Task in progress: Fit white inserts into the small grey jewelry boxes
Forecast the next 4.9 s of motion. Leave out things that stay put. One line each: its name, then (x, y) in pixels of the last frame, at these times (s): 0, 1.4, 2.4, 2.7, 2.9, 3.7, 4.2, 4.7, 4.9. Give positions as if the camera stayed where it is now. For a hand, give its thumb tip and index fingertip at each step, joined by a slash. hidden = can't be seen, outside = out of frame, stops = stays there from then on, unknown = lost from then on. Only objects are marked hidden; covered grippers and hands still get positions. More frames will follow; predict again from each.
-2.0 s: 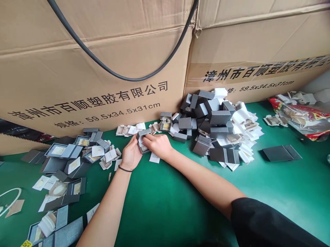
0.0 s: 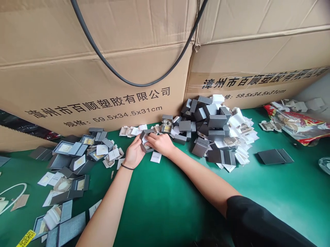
small grey hinged jewelry box: (147, 141) (107, 153) (137, 150) (138, 150) (144, 153) (145, 152) stops
white square lid insert: hidden (129, 161) (147, 144) (147, 142) (143, 149) (144, 150) (145, 150) stops
left hand: (142, 139)/(145, 131) (105, 152)/(112, 139) (132, 150)/(134, 142) (133, 149)/(135, 142) (137, 149)/(140, 142) (139, 150)/(140, 140) stops
right hand: (145, 142)/(147, 138) (130, 166)/(135, 158) (150, 142)/(152, 144) (152, 142)/(153, 141) (151, 147)/(150, 142) (148, 147)/(146, 144) (149, 146)/(146, 144) (148, 145)/(149, 143) (149, 144)/(149, 140)

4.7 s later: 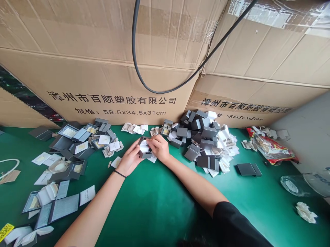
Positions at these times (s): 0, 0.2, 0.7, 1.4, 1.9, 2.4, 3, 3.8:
small grey hinged jewelry box: (145, 149) (146, 149) (144, 152) (139, 148) (132, 146) (85, 142) (129, 147) (134, 147)
white square lid insert: (144, 146) (146, 146) (144, 149) (138, 145) (131, 144) (82, 139) (128, 144) (134, 144)
white folded cushion insert: hidden hidden hidden hidden hidden (109, 152) (148, 143) (147, 142)
left hand: (140, 146)/(142, 137) (141, 146)/(143, 138) (140, 147)/(142, 140) (135, 144)/(137, 137) (124, 143)/(127, 136) (76, 143)/(83, 133) (121, 143)/(125, 135) (127, 145)/(130, 136)
right hand: (148, 143)/(148, 141) (149, 141)/(149, 139) (148, 143)/(150, 137) (138, 161)/(137, 152) (142, 151)/(138, 144) (110, 158)/(109, 146) (144, 146)/(146, 138) (152, 144)/(147, 140)

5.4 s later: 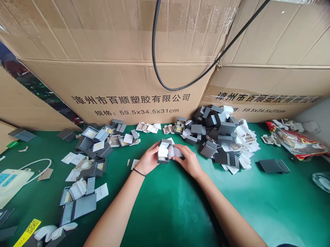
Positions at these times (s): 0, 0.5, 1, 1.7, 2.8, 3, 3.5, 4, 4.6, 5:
white folded cushion insert: (175, 152) (173, 154) (172, 154) (174, 154) (177, 149) (174, 149) (176, 147) (176, 145) (174, 147) (175, 148)
right hand: (175, 157)/(175, 146) (171, 160)/(170, 147) (174, 159)/(170, 147) (172, 159)/(170, 149) (180, 153)/(177, 142) (181, 154)/(173, 148) (169, 165)/(164, 156) (170, 164)/(165, 156) (179, 152)/(175, 142) (176, 154)/(174, 144)

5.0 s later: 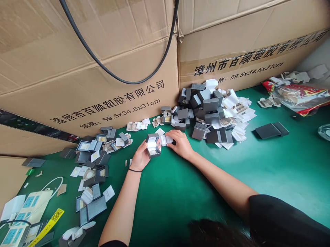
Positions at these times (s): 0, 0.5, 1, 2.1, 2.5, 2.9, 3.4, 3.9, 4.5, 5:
small grey hinged jewelry box: (153, 146) (154, 146) (154, 147) (153, 148) (148, 142) (155, 144) stops
white square lid insert: (152, 143) (153, 143) (153, 143) (152, 144) (145, 138) hidden hidden hidden hidden hidden
left hand: (147, 142)/(152, 137) (149, 141)/(155, 137) (149, 142)/(156, 137) (147, 142)/(155, 137) (141, 141)/(146, 134) (152, 147)/(151, 137) (155, 149)/(153, 137) (157, 151)/(154, 138) stops
right hand: (168, 145)/(165, 136) (170, 142)/(166, 135) (169, 145)/(164, 137) (166, 148)/(163, 138) (163, 148)/(163, 140) (165, 141)/(165, 133) (162, 148)/(161, 137) (160, 151)/(160, 139) stops

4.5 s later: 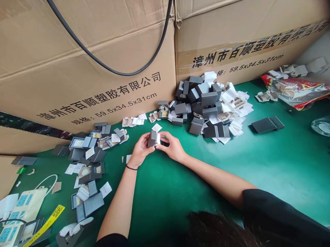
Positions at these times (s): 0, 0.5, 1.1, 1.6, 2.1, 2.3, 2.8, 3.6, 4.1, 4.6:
right hand: (157, 147)/(158, 136) (157, 147)/(158, 135) (160, 148)/(159, 143) (160, 149)/(158, 145) (161, 146)/(157, 143) (160, 145)/(158, 139) (160, 146)/(158, 142) (157, 147)/(158, 139) (158, 145)/(156, 140) (158, 148)/(156, 143)

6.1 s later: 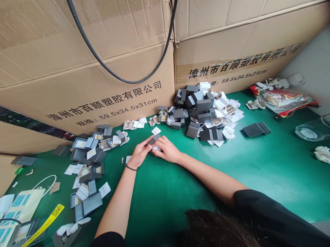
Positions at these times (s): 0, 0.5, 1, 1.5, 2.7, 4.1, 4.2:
small grey hinged jewelry box: (154, 142) (152, 141) (153, 143) (154, 142) (153, 142) (159, 136) (159, 135)
white folded cushion insert: (156, 148) (154, 146) (155, 147) (156, 148) (155, 148) (162, 138) (162, 138)
left hand: (151, 145)/(154, 136) (148, 143)/(152, 137) (150, 144)/(152, 136) (150, 144)/(149, 133) (146, 142)/(149, 135) (160, 137)/(159, 135) (160, 137)/(159, 135)
right hand: (153, 151)/(153, 147) (154, 151)/(153, 145) (155, 149)/(152, 146) (154, 150)/(153, 150) (157, 142)/(154, 145) (165, 131)/(164, 139) (165, 131)/(164, 139)

